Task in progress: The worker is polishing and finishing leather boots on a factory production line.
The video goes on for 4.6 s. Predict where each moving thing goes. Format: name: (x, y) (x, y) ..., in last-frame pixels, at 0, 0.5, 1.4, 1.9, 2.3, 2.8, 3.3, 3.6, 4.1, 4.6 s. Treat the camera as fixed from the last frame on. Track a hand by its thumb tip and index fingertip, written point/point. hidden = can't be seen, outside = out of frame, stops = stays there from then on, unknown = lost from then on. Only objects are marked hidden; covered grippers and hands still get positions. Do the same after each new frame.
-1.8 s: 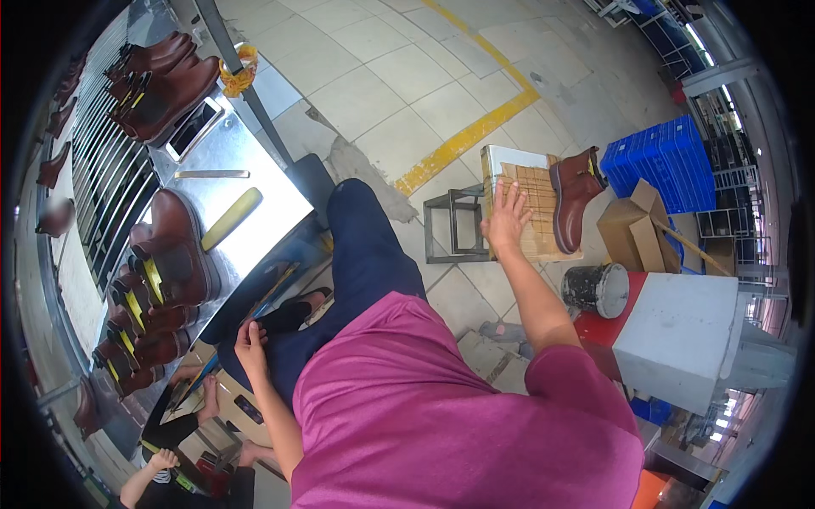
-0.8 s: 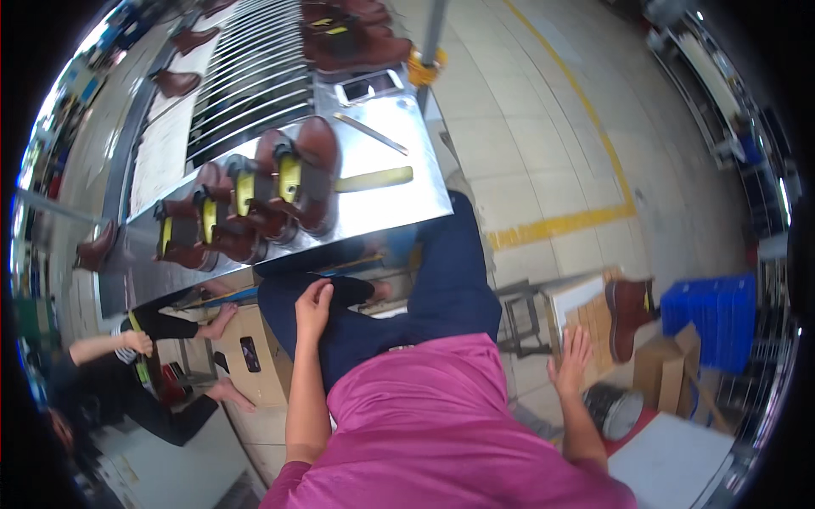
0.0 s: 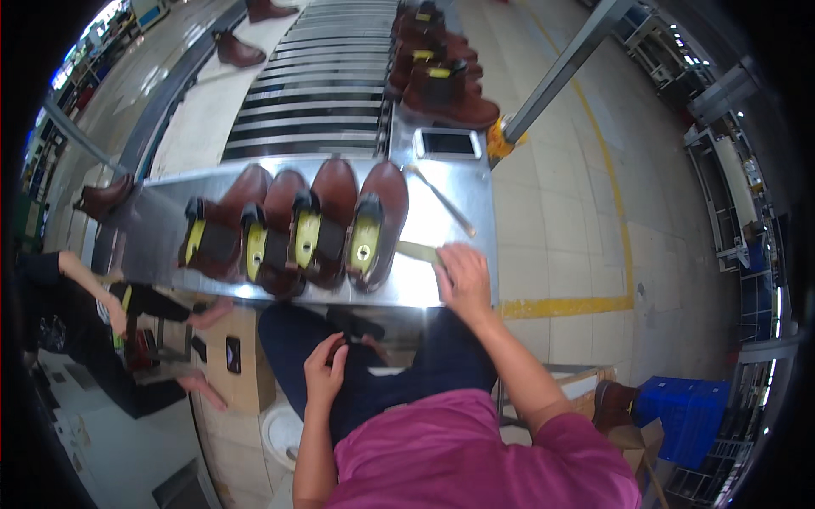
olive-green finishing tool: (430, 255) (459, 246) (492, 241) (490, 250) (477, 260) (480, 262) (479, 233) (433, 230) (409, 220) (426, 229)
brown leather ankle boot: (377, 224) (379, 223) (431, 267) (427, 306) (393, 328) (385, 317) (382, 327) stops
left hand: (345, 349)/(342, 336) (395, 275)/(356, 240) (451, 296)/(433, 251) (410, 343)/(430, 317) (388, 359)/(356, 332) (389, 351)/(371, 320) (371, 348)/(372, 333) (374, 347)/(376, 334) (376, 345)/(371, 330) (390, 348)/(364, 322)
right hand: (438, 268)/(441, 250) (453, 261)/(471, 237) (477, 262)/(473, 250) (479, 261)/(476, 247) (477, 264)/(473, 249) (458, 269)/(476, 245) (473, 225)/(469, 211) (430, 211)/(421, 206) (384, 222)/(381, 220) (415, 204)/(406, 209)

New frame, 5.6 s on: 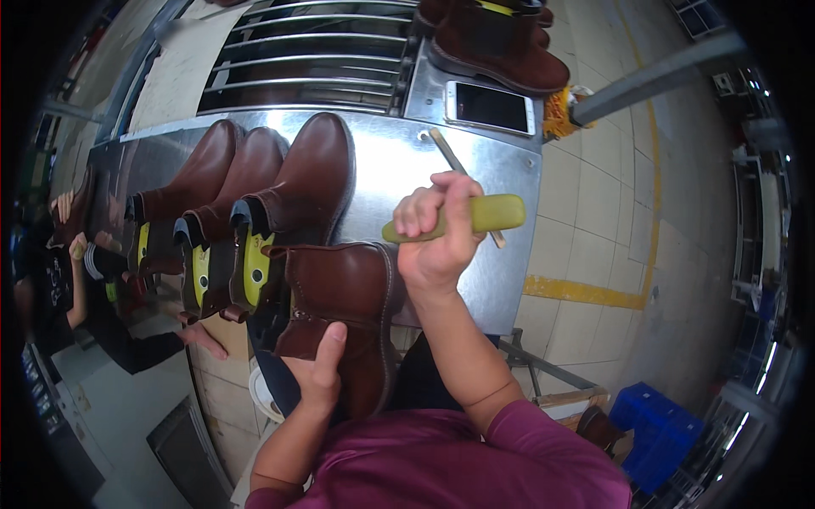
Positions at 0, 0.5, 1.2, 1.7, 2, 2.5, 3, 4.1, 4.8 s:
olive-green finishing tool: (456, 219) (446, 226) (449, 332) (464, 362) (492, 318) (504, 259) (497, 294) (500, 264) (489, 300)
brown leather ankle boot: (341, 318) (347, 318) (356, 322) (362, 328) (381, 308) (396, 291) (403, 295) (400, 295) (394, 290)
left hand: (340, 328)/(336, 310) (345, 320)/(334, 289) (352, 306)/(349, 296) (353, 300)/(349, 293) (357, 278)/(353, 260) (372, 261)/(373, 245) (376, 261)/(384, 253) (382, 263)/(386, 254) (381, 269)/(381, 255)
right hand: (469, 185)/(436, 184) (416, 194)/(403, 199) (419, 318)/(411, 305) (454, 350)/(433, 353) (498, 286)/(475, 266) (507, 219)/(487, 204) (481, 258)/(472, 245) (483, 228)/(474, 218) (501, 277)/(485, 249)

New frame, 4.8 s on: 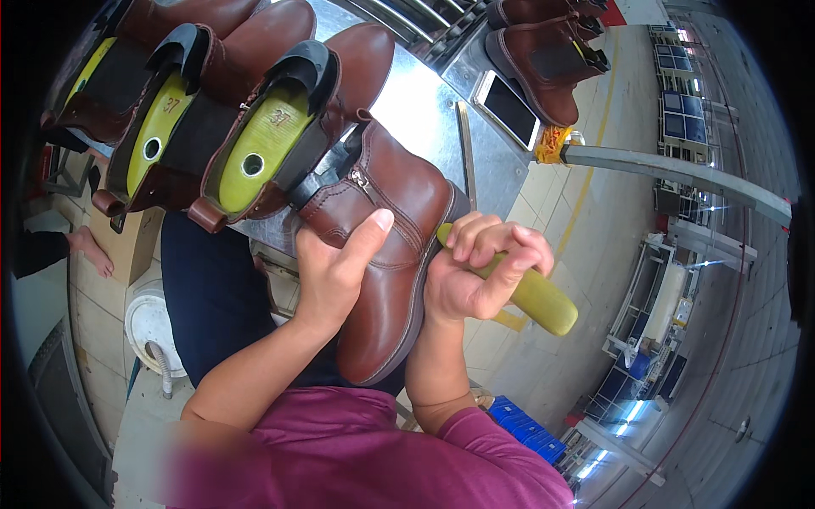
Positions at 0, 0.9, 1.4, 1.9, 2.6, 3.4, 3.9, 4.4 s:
olive-green finishing tool: (512, 280) (501, 296) (508, 312) (408, 186) (417, 184) (410, 165) (410, 184) (415, 179)
brown leather ankle boot: (385, 242) (383, 244) (300, 345) (187, 316) (177, 330) hidden hidden hidden
left hand: (381, 214)/(380, 198) (378, 211)/(379, 206) (301, 377)/(276, 325) (193, 350)/(185, 331) (214, 366)/(205, 348) unknown
right hand: (534, 263)/(521, 232) (507, 265)/(488, 262) (518, 288)/(503, 272) (398, 189)/(416, 166) (406, 184)/(420, 164) (397, 171)/(417, 152) (387, 182)/(409, 188) (388, 178)/(416, 188)

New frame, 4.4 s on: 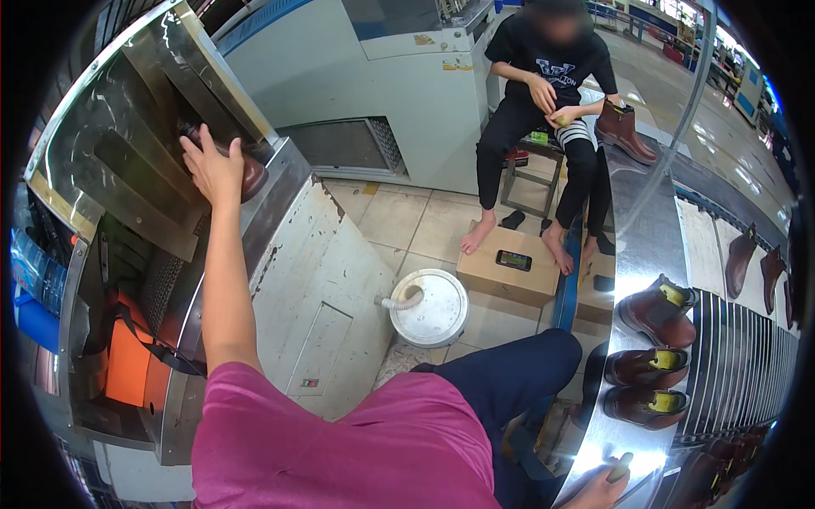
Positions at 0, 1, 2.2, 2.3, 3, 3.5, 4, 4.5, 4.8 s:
olive-green finishing tool: (619, 470) (612, 465) (622, 478) (622, 479) (616, 480) (623, 470) (637, 455) (639, 447) (644, 447)
brown leather ankle boot: (644, 406) (644, 406) (606, 456) (600, 454) (562, 414) (553, 414) (548, 417) (553, 414) (564, 400)
left hand: (233, 137)/(207, 125) (506, 263)/(516, 252) (599, 470)/(640, 457) (589, 473)/(629, 464) (555, 422)/(582, 403) (567, 405)/(583, 409) (565, 404)/(577, 410) (564, 407)/(579, 408) (552, 412)/(593, 401)
right hand: (617, 457)/(612, 474) (605, 468)/(618, 469) (615, 475)/(624, 482) (616, 476)/(624, 484) (614, 474)/(623, 483) (642, 467)/(643, 449) (642, 440)/(637, 435) (640, 430)/(635, 426) (654, 429)/(648, 425)

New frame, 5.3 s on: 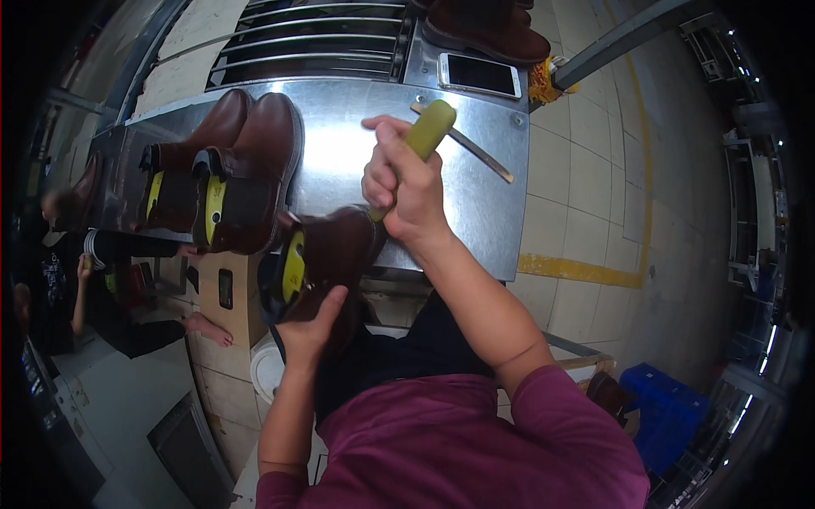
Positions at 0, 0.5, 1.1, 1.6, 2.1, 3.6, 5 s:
olive-green finishing tool: (414, 155) (406, 153) (382, 157) (389, 194) (389, 162) (474, 229) (510, 186)
brown leather ankle boot: (323, 270) (332, 276) (313, 270) (306, 272) (308, 271) (317, 276) (411, 248)
left hand: (339, 295)/(314, 271) (362, 294)/(330, 268) (309, 261)/(298, 243) (306, 260)/(304, 248) (304, 261)/(303, 248) (299, 257)/(296, 241) (400, 295)/(424, 269)
right hand: (387, 131)/(370, 135) (365, 144)/(361, 155) (351, 134)/(339, 152) (394, 158)/(352, 188) (388, 118)/(361, 150) (457, 200)/(456, 193) (489, 162)/(476, 156)

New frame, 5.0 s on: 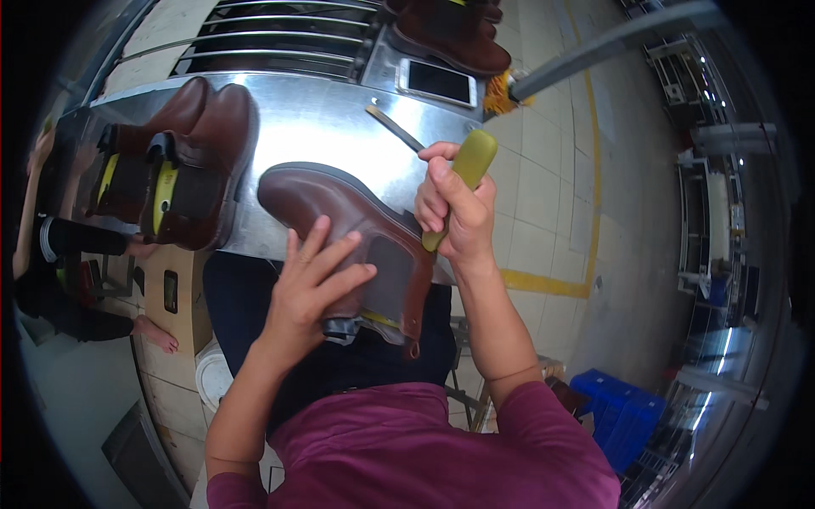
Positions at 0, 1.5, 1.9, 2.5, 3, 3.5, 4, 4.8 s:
olive-green finishing tool: (460, 187) (402, 123) (367, 104) (366, 107) (373, 101) (359, 130) (357, 126) (363, 124)
brown leather ankle boot: (357, 248) (295, 370) hidden outside outside hidden hidden hidden
brown leather ankle boot: (204, 172) (204, 172) (204, 172) (204, 172) (204, 172) (204, 172) (217, 170) (258, 239)
left hand: (345, 295)/(370, 268) (302, 379)/(257, 341) unknown
right hand: (440, 162)/(427, 157) (378, 128)/(380, 132) (345, 114)/(338, 107) (341, 119)/(337, 112) (350, 117)/(346, 108) (337, 149)/(333, 140) (332, 139)/(333, 130) (338, 137)/(335, 131)

